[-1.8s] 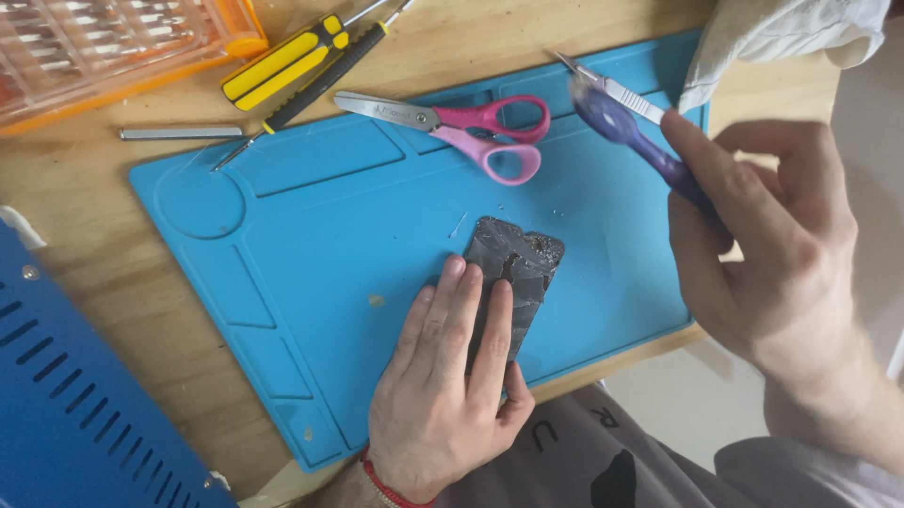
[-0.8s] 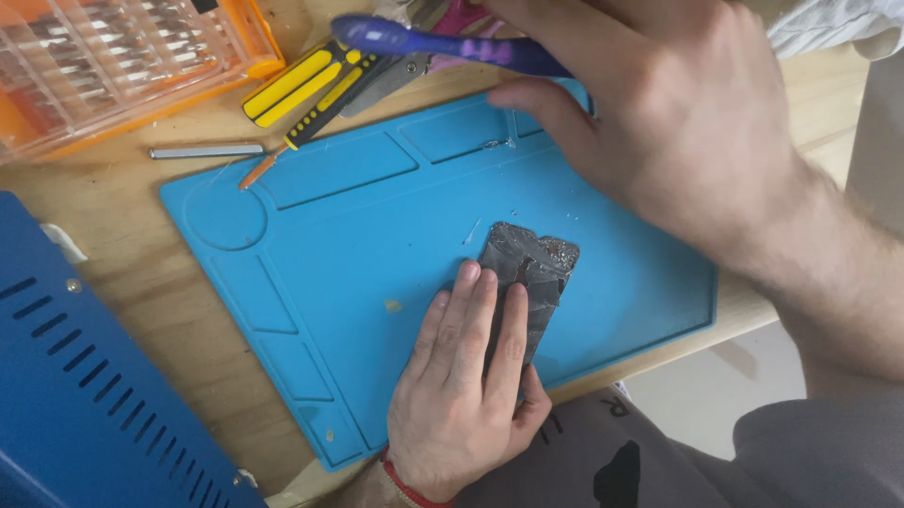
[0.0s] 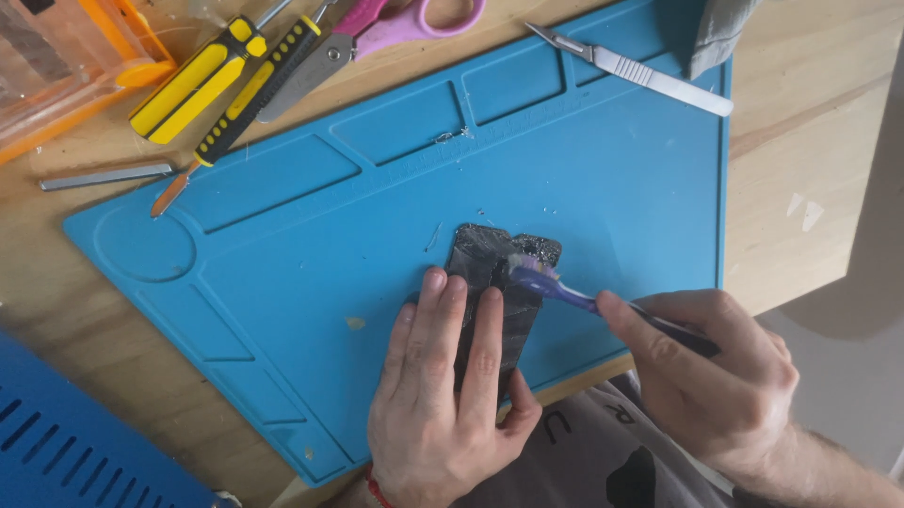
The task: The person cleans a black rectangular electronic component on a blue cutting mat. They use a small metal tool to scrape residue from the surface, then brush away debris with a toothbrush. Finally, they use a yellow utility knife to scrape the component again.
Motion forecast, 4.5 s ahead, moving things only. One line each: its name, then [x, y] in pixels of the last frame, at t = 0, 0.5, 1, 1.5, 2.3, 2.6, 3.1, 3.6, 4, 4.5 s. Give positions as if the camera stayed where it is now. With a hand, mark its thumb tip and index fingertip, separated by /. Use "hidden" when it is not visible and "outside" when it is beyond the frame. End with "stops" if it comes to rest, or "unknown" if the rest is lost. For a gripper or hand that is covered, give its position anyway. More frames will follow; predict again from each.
purple toothbrush: [607, 306] [608, 301] [618, 303] [605, 290] [624, 283] [631, 277] [590, 283] [573, 254] [564, 273] [634, 258]
right hand: [654, 292]/[618, 295] [654, 297]/[630, 290] [671, 298]/[628, 294] [666, 287]/[626, 283] [657, 290]/[616, 282] [657, 275]/[616, 267] [637, 271]/[606, 263] [637, 269]/[565, 262] [647, 271]/[575, 265] [669, 265]/[634, 265]

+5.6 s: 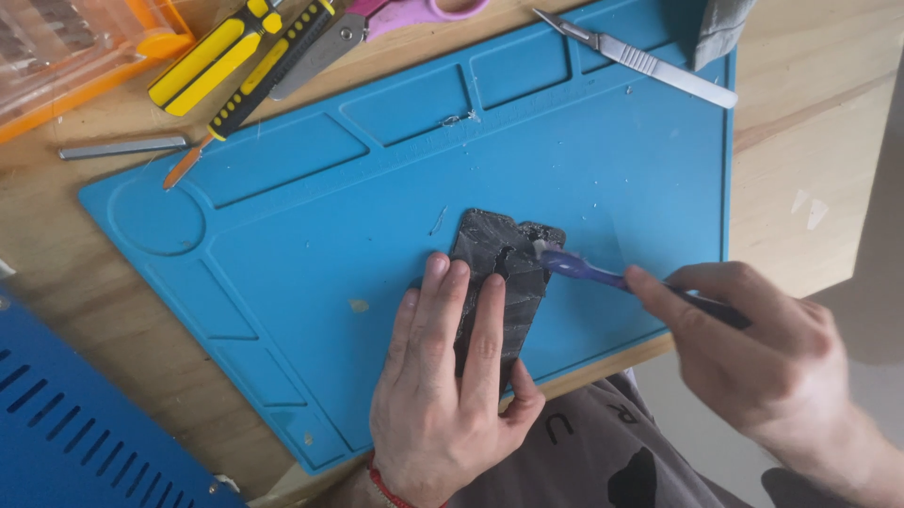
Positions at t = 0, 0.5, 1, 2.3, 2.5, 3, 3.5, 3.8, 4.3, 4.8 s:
purple toothbrush: [638, 285] [645, 292] [631, 281] [673, 190] [554, 95] [268, 3] [250, 16] [232, 45] [331, 68] [331, 68]
black and yellow pry tool: [271, 69] [271, 69] [271, 69] [271, 69] [271, 69] [271, 69] [271, 69] [270, 97] [282, 311] [628, 212]
left hand: [510, 359]/[496, 283] [508, 355]/[484, 282] [505, 351]/[477, 278] [504, 352]/[480, 278] [504, 363]/[493, 284] [485, 374]/[491, 312] [462, 395]/[489, 328] [478, 391]/[495, 329] [480, 376]/[469, 339] [530, 391]/[477, 342]
right hand: [718, 275]/[661, 271] [713, 298]/[660, 284] [672, 286]/[623, 275] [691, 194]/[688, 165] [600, 74]/[588, 45] outside [239, 47]/[264, 48] [228, 27]/[294, 70] [279, 322]/[287, 305] [615, 235]/[586, 199]

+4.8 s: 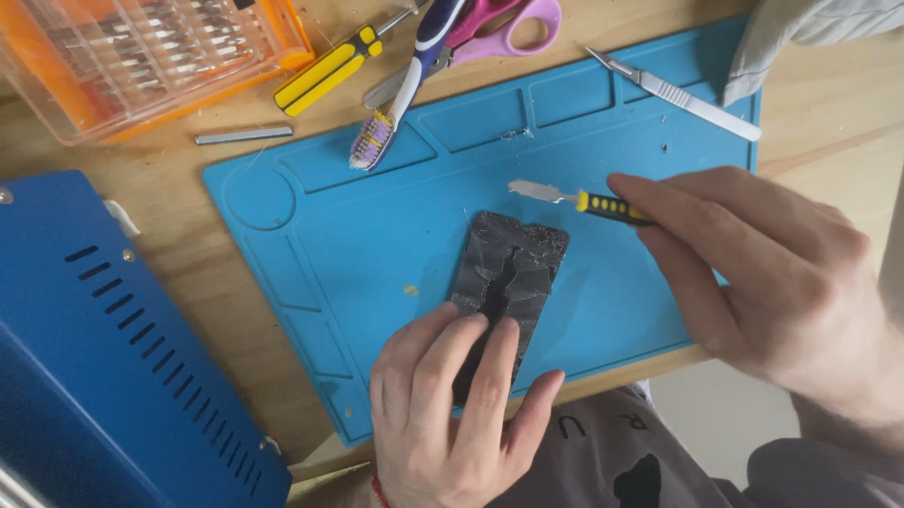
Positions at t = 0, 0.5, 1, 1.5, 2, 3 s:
black and yellow pry tool: [653, 219] [649, 384] [842, 312] [676, 364] [660, 356] [650, 353]
cracked black phone screen: [500, 302] [500, 302] [500, 302] [540, 302] [542, 296] [529, 282]
left hand: [557, 367]/[512, 322] [610, 398]/[577, 407] [457, 374]/[460, 346] [571, 414]/[563, 350] [582, 384]/[581, 359] [592, 322]/[586, 307]
right hand: [641, 235]/[617, 201] [678, 422]/[667, 373] [807, 349]/[795, 325] [649, 322]/[653, 300] [624, 316]/[631, 299] [604, 311]/[620, 299]

